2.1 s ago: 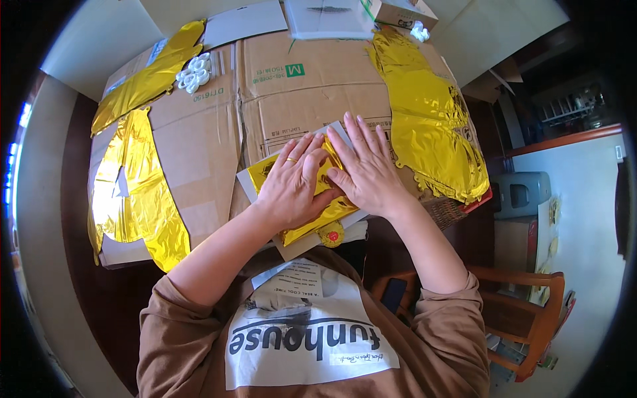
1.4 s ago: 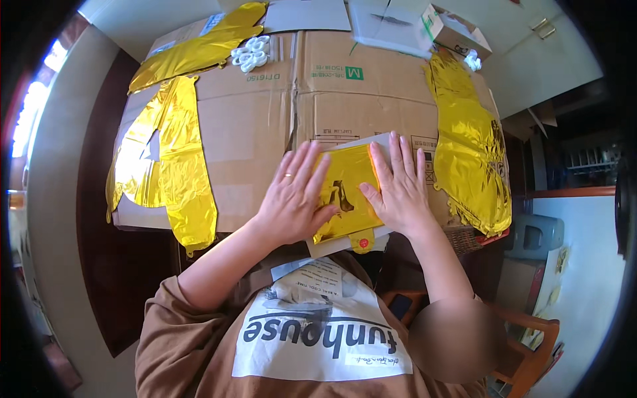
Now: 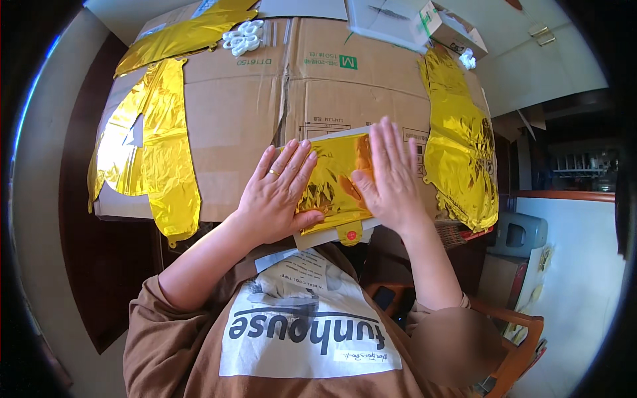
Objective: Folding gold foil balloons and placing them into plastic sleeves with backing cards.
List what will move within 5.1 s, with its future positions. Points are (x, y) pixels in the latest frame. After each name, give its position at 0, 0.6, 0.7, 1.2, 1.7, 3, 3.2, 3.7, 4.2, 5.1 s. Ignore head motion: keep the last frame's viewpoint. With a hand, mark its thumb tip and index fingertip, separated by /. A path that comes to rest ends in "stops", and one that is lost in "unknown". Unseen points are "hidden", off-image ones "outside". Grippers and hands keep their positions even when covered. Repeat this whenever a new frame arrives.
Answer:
right hand: (351, 173)/(373, 126) (334, 181)/(356, 132) stops

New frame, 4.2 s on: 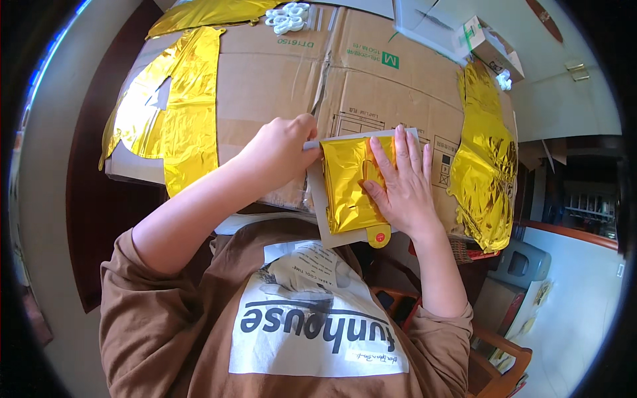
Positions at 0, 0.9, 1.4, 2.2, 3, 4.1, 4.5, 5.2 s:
folded gold foil balloon: (356, 185) (356, 184) (360, 188) (361, 185) (372, 155) (369, 153) (376, 155) (355, 146)
white backing card: (362, 188) (362, 188) (362, 189) (363, 188) (372, 158) (369, 154) (373, 159) (373, 159)
left hand: (313, 150)/(308, 137) (310, 186)/(317, 171) (356, 201)/(360, 150) (336, 227)/(341, 153) (361, 165)/(368, 107) (352, 178)/(351, 114) (360, 179)/(359, 113) (314, 168)/(323, 123)

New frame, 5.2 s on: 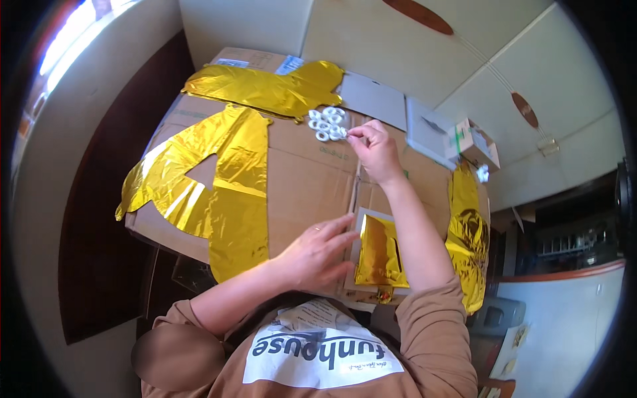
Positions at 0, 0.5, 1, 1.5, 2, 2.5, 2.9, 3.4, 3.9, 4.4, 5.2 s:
folded gold foil balloon: (381, 253) (389, 256) (383, 249) (388, 245) (390, 243) (389, 242) (391, 238) (392, 233) (394, 230) (396, 233) (386, 246)
small white ribbon roll: (342, 132) (412, 257) (408, 257) (393, 279) (391, 251) (391, 251) (391, 251) hidden hidden hidden hidden
left hand: (349, 266)/(359, 233) (358, 282)/(374, 266) (353, 268)/(366, 260) (370, 243)/(369, 235) (371, 241)/(372, 233) (369, 241)/(373, 233) (371, 237)/(371, 229) (374, 235)/(373, 225) (372, 235)/(378, 228) (367, 242)/(378, 236) (370, 267)/(388, 217)
right hand: (348, 140)/(349, 134) (414, 260)/(414, 255) (408, 257)/(411, 256) (391, 281)/(395, 279) (385, 301)/(391, 284) (385, 291)/(387, 283) (404, 258)/(408, 258) (383, 253)/(387, 245) (382, 251)/(392, 238) (388, 258)/(397, 243) (397, 245)/(412, 218)

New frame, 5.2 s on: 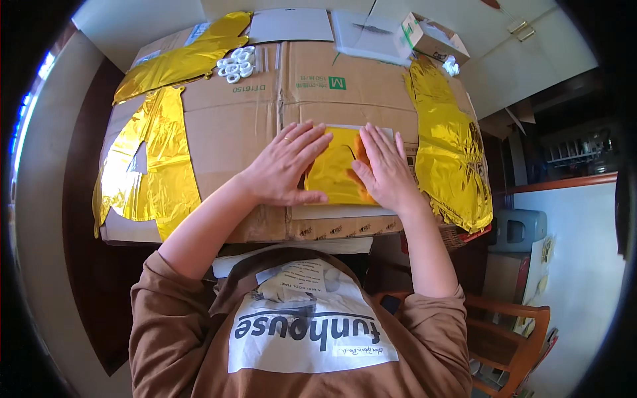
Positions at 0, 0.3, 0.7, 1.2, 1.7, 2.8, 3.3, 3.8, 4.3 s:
folded gold foil balloon: (338, 167) (338, 174) (336, 173) (342, 172) (346, 165) (344, 139) (347, 143) (336, 155) (345, 161)
left hand: (324, 197)/(327, 132) (318, 211)/(324, 139) (307, 203)/(313, 138) (293, 187)/(314, 147) (292, 178)/(317, 143) (336, 203)/(333, 166) (334, 201)/(325, 173) (320, 153)/(323, 108) (322, 149)/(324, 104)
right hand: (354, 163)/(366, 128) (351, 175)/(365, 139) (354, 174)/(366, 137) (357, 215)/(344, 188) (360, 200)/(340, 172) (354, 167)/(349, 150) (340, 181)/(342, 153) (349, 145)/(361, 113) (389, 137)/(386, 119)

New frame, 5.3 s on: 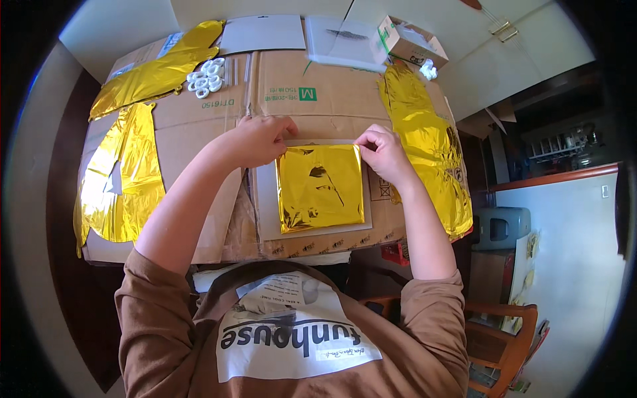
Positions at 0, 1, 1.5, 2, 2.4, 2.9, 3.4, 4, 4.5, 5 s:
folded gold foil balloon: (320, 187) (325, 183) (319, 185) (301, 190) (306, 191) (300, 190) (303, 191) (307, 197) stops
left hand: (279, 146)/(289, 132) (281, 149)/(291, 141) (280, 152)/(291, 139) (293, 212)/(282, 153) (294, 223)/(284, 152) (294, 222)/(285, 151) (292, 213)/(282, 148) (286, 204)/(290, 149) (306, 232)/(299, 164) unknown
right hand: (355, 150)/(356, 147) (368, 149)/(361, 133) (325, 183)/(343, 140) (308, 192)/(332, 150) (359, 170)/(362, 139) (313, 179)/(329, 145) (331, 178)/(336, 150) (333, 174)/(332, 148) (352, 149)/(343, 142) (342, 158)/(337, 150)

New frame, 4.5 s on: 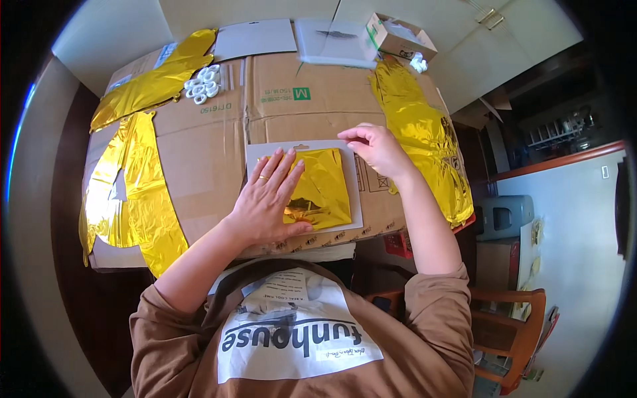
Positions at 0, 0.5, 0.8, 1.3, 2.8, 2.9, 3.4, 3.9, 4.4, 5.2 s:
right hand: (348, 144)/(339, 138) (339, 153)/(335, 146) (341, 153)/(339, 147) (342, 152)/(339, 146) (345, 155)/(336, 145) (345, 158)/(334, 146) (335, 166)/(338, 128) (308, 197)/(330, 149) (306, 199)/(331, 152) (307, 202)/(333, 154)

